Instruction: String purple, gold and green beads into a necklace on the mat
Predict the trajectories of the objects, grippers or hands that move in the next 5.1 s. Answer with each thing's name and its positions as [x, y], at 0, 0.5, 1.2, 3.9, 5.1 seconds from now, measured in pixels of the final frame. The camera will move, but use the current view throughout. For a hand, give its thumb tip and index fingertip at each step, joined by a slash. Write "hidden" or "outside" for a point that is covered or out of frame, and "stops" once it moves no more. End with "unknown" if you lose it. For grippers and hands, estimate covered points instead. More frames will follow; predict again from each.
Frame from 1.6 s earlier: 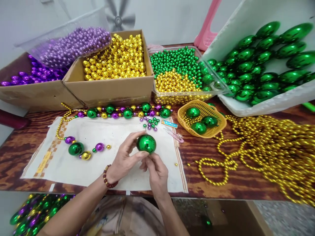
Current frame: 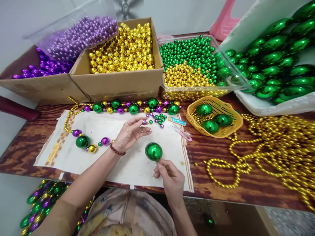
long beading needle: [152, 144] [152, 143] [174, 150] [171, 144] [152, 148]
large green bead: [154, 151] [154, 143] [163, 164] [111, 140] [111, 140]
small lilac bead: [144, 122] [152, 133] hidden [124, 141] hidden
medium gold bead: hidden hidden hidden [144, 58] [145, 123]
left hand: [145, 121]/[146, 119] [152, 129]/[152, 127] [172, 152]/[172, 156] [144, 54]/[147, 54] [146, 127]/[147, 117]
right hand: [158, 162]/[156, 164] [154, 154]/[153, 157] [180, 148]/[179, 146] [169, 158]/[164, 155] [155, 164]/[150, 161]

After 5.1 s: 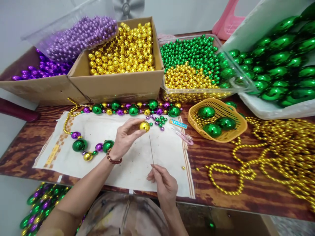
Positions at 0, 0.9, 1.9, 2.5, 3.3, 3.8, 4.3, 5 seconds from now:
long beading needle: [152, 152] [149, 151] [145, 149] [143, 147] [144, 151] [142, 152] [143, 151] [145, 146]
medium gold bead: [144, 127] [148, 134] [143, 132] [140, 130] [141, 131] [141, 132] [141, 133] [145, 123]
left hand: [145, 132]/[146, 121] [148, 138]/[148, 126] [145, 137]/[142, 125] [143, 134]/[140, 123] [143, 133]/[141, 124] [145, 136]/[141, 126] [141, 137]/[141, 126] [132, 112]/[133, 110]
right hand: [154, 169]/[149, 166] [150, 163]/[145, 161] [147, 161]/[143, 158] [145, 161]/[141, 158] [147, 164]/[142, 164] [143, 166]/[137, 165] [144, 163]/[139, 163] [150, 161]/[147, 162]

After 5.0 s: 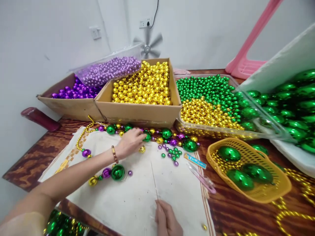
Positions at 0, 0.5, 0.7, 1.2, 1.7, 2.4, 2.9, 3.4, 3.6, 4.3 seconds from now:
long beading needle: [155, 182] [160, 183] [162, 184] [168, 186] [160, 191] [150, 188] [152, 190] [151, 192] [147, 190] [161, 175]
medium gold bead: hidden hidden hidden [159, 156] [153, 167] [146, 163] [152, 176] [148, 178] [143, 175] [161, 189]
left hand: [144, 139]/[146, 137] [135, 95]/[139, 91] [138, 88]/[140, 85] [160, 164]/[165, 151] [151, 171]/[154, 160] [144, 162]/[145, 153] [150, 179]/[151, 166] [142, 176]/[147, 166] [143, 180]/[145, 166] [151, 183]/[157, 171]

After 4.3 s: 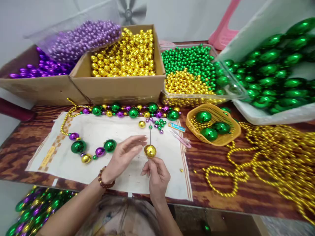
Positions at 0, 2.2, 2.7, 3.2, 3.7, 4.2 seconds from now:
long beading needle: [150, 141] hidden [142, 145] [145, 142] [154, 144] [151, 145]
medium gold bead: [150, 151] hidden [146, 153] [148, 153] [156, 157] [153, 158]
small green bead: hidden hidden [143, 148] [146, 146] [155, 149] [152, 151]
medium purple bead: hidden hidden hidden [85, 72] [142, 125] [145, 131]
left hand: [141, 146]/[145, 137] [61, 67]/[62, 67] unknown

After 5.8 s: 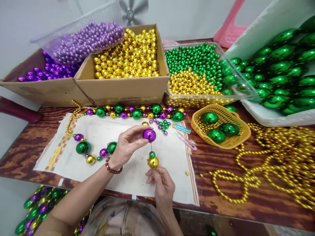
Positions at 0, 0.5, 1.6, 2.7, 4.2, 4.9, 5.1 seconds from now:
long beading needle: [152, 149] [151, 151] [150, 147] [152, 149] [160, 145] [155, 146] [160, 147]
medium gold bead: [153, 162] [152, 160] [152, 159] [153, 157] [165, 159] [160, 161] [163, 161]
small green bead: [152, 155] [152, 154] [151, 152] hidden [162, 149] [157, 151] [160, 151]
medium purple bead: [149, 136] [150, 140] [149, 136] [150, 141] [158, 138] [153, 140] [157, 141]
small gold bead: hidden hidden hidden hidden [154, 120] [148, 127] [154, 133]
left hand: [147, 141]/[148, 128] [149, 147]/[150, 132] [143, 141]/[148, 129] [156, 146]/[153, 135] [155, 118]/[158, 117] [150, 126]/[151, 122] [155, 130]/[157, 129]
right hand: [154, 169]/[150, 172] [153, 167]/[148, 169] [155, 164]/[151, 167] [154, 162]/[152, 165] [168, 167]/[164, 172] [164, 169]/[162, 174] [163, 168]/[163, 172]

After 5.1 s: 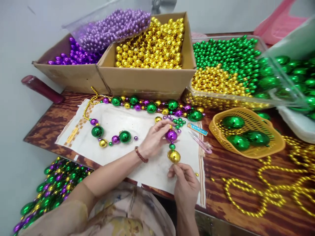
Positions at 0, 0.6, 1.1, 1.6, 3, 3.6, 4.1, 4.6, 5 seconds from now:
long beading needle: [172, 142] [198, 158] [196, 160] [199, 157] [285, 176] outside hidden hidden hidden
large green bead: [125, 137] [125, 137] [125, 137] [125, 137] [125, 137] [131, 145] [137, 152] stops
small lilac bead: [136, 138] [136, 138] [136, 138] [136, 138] [136, 138] [140, 145] [144, 151] stops
medium gold bead: [174, 157] hidden hidden [160, 160] hidden [150, 146] [152, 152] stops
small green bead: [172, 147] hidden hidden [168, 158] hidden hidden hidden [161, 155] [161, 155]
medium purple bead: [171, 136] [176, 151] [180, 163] [177, 159] hidden hidden hidden [170, 162] [170, 162]
partly strung bead necklace: [99, 138] [99, 138] [99, 138] [99, 138] [99, 138] [106, 139] [114, 140] stops
left hand: [173, 124]/[173, 123] [202, 163]/[199, 165] [196, 162]/[190, 164] [194, 158]/[189, 163] [199, 170]/[192, 172] [176, 165]/[174, 162] [195, 173]/[195, 171] [207, 176]/[206, 171] [202, 194]/[203, 190]
right hand: [174, 163]/[172, 167] [199, 156]/[200, 154] [207, 161]/[206, 160] [207, 156]/[207, 158] [257, 185]/[238, 181] unknown

